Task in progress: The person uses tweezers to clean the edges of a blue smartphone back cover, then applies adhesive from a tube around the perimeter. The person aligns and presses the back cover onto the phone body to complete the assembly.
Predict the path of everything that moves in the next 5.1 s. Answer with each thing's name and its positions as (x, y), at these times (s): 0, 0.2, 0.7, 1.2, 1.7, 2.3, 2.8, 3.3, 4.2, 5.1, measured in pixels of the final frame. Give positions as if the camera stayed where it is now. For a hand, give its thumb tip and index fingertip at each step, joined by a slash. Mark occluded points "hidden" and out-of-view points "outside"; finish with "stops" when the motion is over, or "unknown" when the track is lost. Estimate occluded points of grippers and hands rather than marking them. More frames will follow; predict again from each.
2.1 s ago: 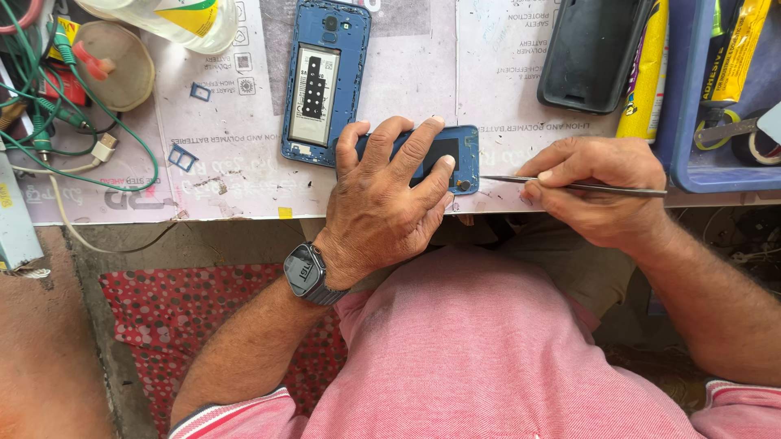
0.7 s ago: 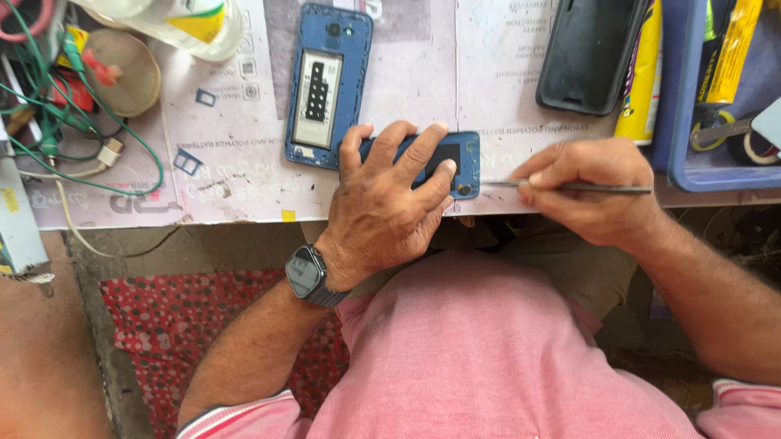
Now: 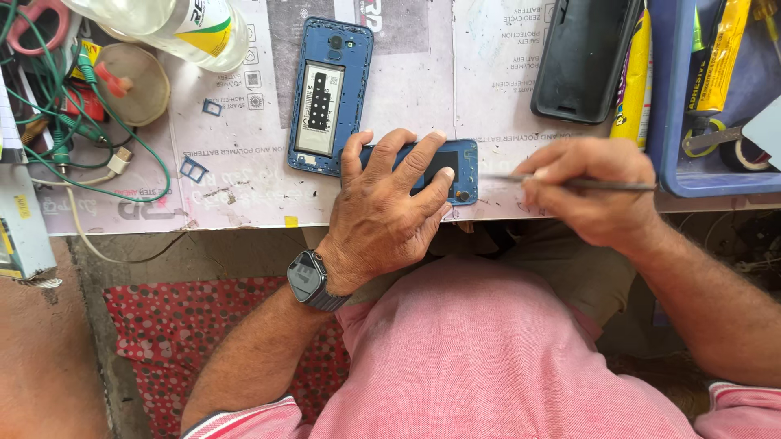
metal tweezers: (571, 183) (564, 181) (614, 184) (519, 185) (494, 194) (518, 158) (525, 158) (599, 249) (573, 206) (564, 194)
right hand: (526, 187)/(544, 178) (523, 183)/(539, 176) (551, 171)/(539, 166) (490, 192)/(478, 177) (490, 174)/(489, 160) (507, 138)/(509, 125) (524, 141)/(512, 126) (555, 204)/(574, 213) (537, 218)/(530, 201) (516, 207)/(521, 188)

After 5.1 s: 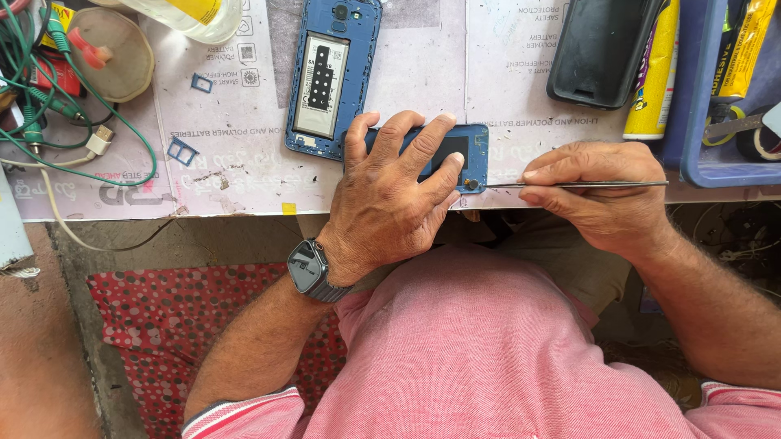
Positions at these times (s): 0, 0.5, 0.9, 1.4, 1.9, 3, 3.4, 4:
metal tweezers: (577, 184) (576, 189) (576, 195) (591, 173) (587, 166) (582, 178) (581, 174) (597, 162)
left hand: (455, 201)/(457, 161) (455, 199)/(457, 159) (453, 201)/(455, 161) (453, 212)/(463, 172) (453, 213)/(456, 168) stops
right hand: (527, 196)/(533, 177) (525, 192)/(532, 178) (522, 195)/(533, 183) (538, 179)/(543, 162) (532, 166)/(544, 156) (527, 182)/(536, 174) (529, 175)/(540, 169) (547, 164)/(559, 155)

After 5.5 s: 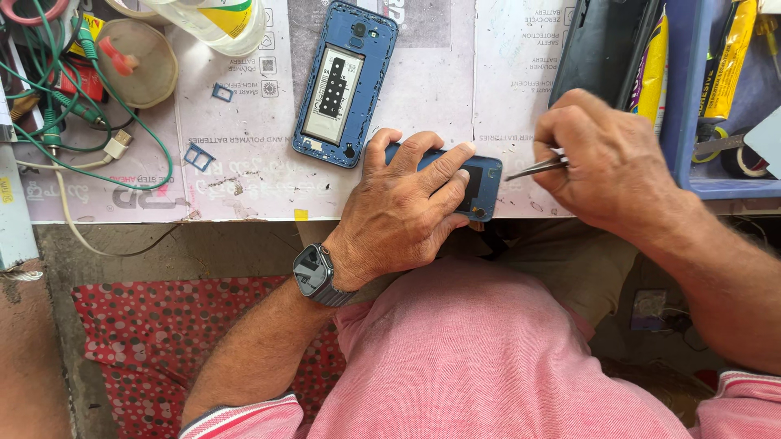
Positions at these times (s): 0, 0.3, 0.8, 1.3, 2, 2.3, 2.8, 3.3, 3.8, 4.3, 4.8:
metal tweezers: (552, 163) (550, 263) (528, 183) (535, 154) (527, 191) (500, 201) (536, 178) (639, 229) (572, 198) (630, 151) (592, 195)
right hand: (535, 153)/(553, 140) (538, 271)/(534, 255) (497, 187)/(504, 163) (499, 170)/(500, 150) (520, 186)/(497, 170) (501, 188)/(495, 161) (532, 166)/(539, 144) (606, 206)/(643, 193) (528, 201)/(526, 178) (578, 156)/(553, 157) (537, 190)/(536, 173)

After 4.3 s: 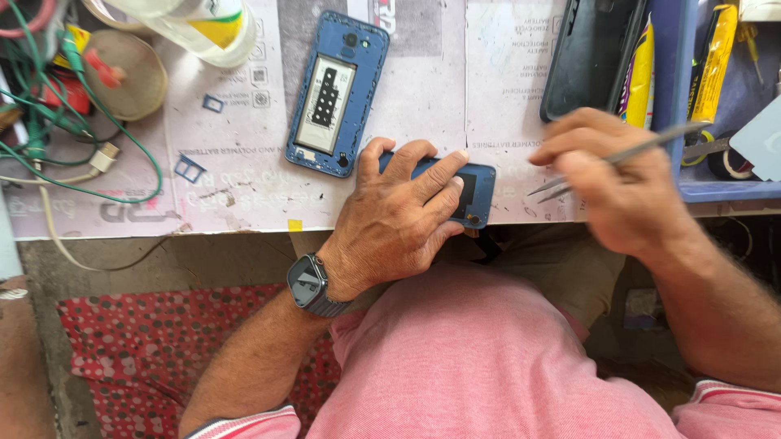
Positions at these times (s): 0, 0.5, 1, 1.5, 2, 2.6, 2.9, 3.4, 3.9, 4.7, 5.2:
metal tweezers: (620, 157) (584, 201) (565, 213) (569, 216) (576, 203) (579, 205) (581, 207) (568, 213) (567, 215) (542, 186) (495, 186)
right hand: (570, 163)/(546, 164) (531, 197)/(529, 180) (515, 190)/(522, 190) (520, 194)/(528, 194) (525, 183)/(537, 185) (528, 183)/(538, 183) (528, 182)/(541, 185) (523, 189)/(532, 192) (516, 192)/(530, 194) (505, 186)/(504, 170) (490, 192)/(512, 175)

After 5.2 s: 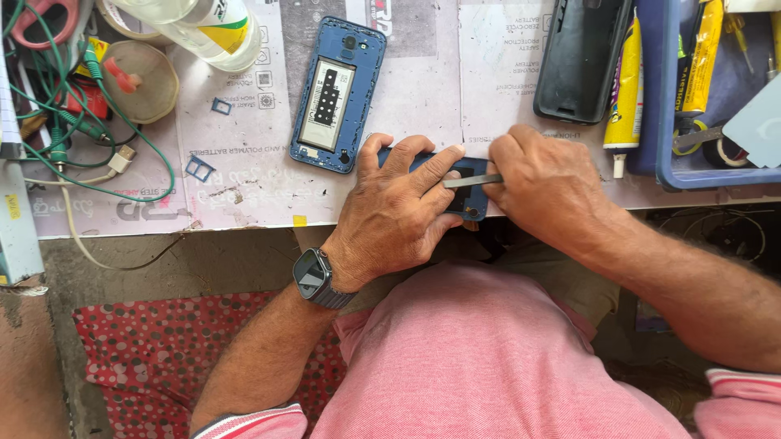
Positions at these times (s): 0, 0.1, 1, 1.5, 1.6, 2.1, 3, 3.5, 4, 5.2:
metal tweezers: (492, 178) (511, 206) (555, 179) (568, 186) (565, 185) (562, 183) (571, 176) (567, 179) (576, 177) (559, 185)
right hand: (488, 185)/(507, 166) (505, 207)/(521, 191) (522, 185)/(536, 172) (532, 179)/(548, 174) (528, 181)/(546, 176) (525, 181)/(541, 176) (536, 169)/(552, 167) (534, 174)/(552, 171) (536, 173)/(554, 171) (526, 178)/(545, 174)

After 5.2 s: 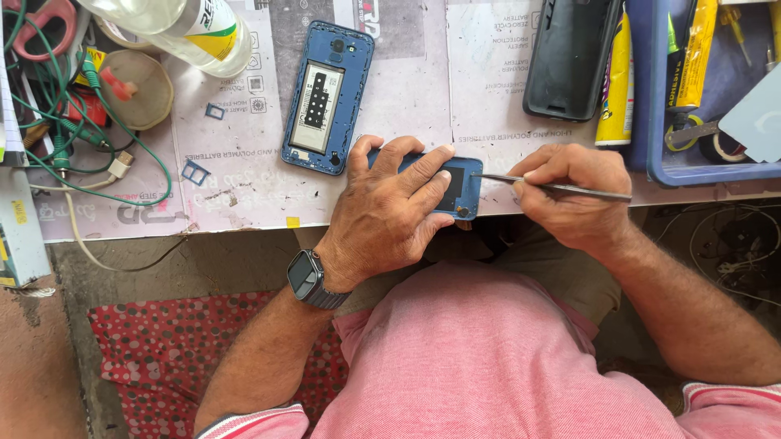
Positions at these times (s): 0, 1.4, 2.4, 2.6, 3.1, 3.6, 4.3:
blue smartphone back cover: (423, 184) (419, 212) (320, 211) (282, 213) (244, 170) (236, 143) (238, 122)
metal tweezers: (554, 187) (602, 171) (505, 176) (490, 251) (403, 249) hidden hidden
left hand: (449, 225)/(446, 179) (439, 254)/(446, 209) (361, 240)/(343, 201) (334, 238)/(309, 199) (310, 204)/(277, 164) (303, 186)/(276, 140) (308, 181)/(279, 128)
right hand: (521, 180)/(540, 176) (541, 180)/(530, 186) (492, 230)/(506, 225) (497, 252)/(510, 257) (424, 263)/(416, 252) (445, 290)/(434, 269) (397, 215)/(406, 213)

